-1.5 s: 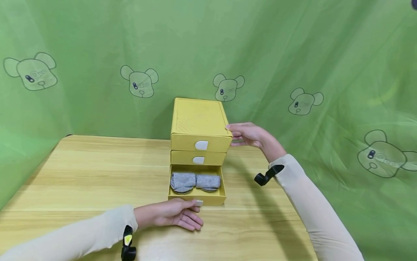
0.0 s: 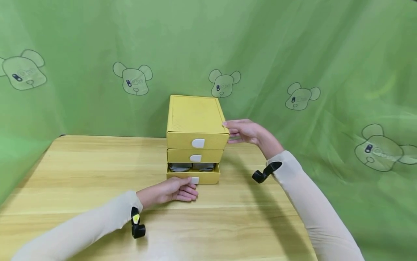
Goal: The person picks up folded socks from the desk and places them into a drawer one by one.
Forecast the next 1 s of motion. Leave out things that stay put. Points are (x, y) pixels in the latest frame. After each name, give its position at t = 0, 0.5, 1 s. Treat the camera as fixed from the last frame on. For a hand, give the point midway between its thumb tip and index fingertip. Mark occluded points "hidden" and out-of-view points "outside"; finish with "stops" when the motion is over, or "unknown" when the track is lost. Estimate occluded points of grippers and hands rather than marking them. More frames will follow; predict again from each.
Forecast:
yellow drawer with white tab: (194, 177) (193, 172) (193, 168)
left hand: (205, 183) (204, 177) (204, 173)

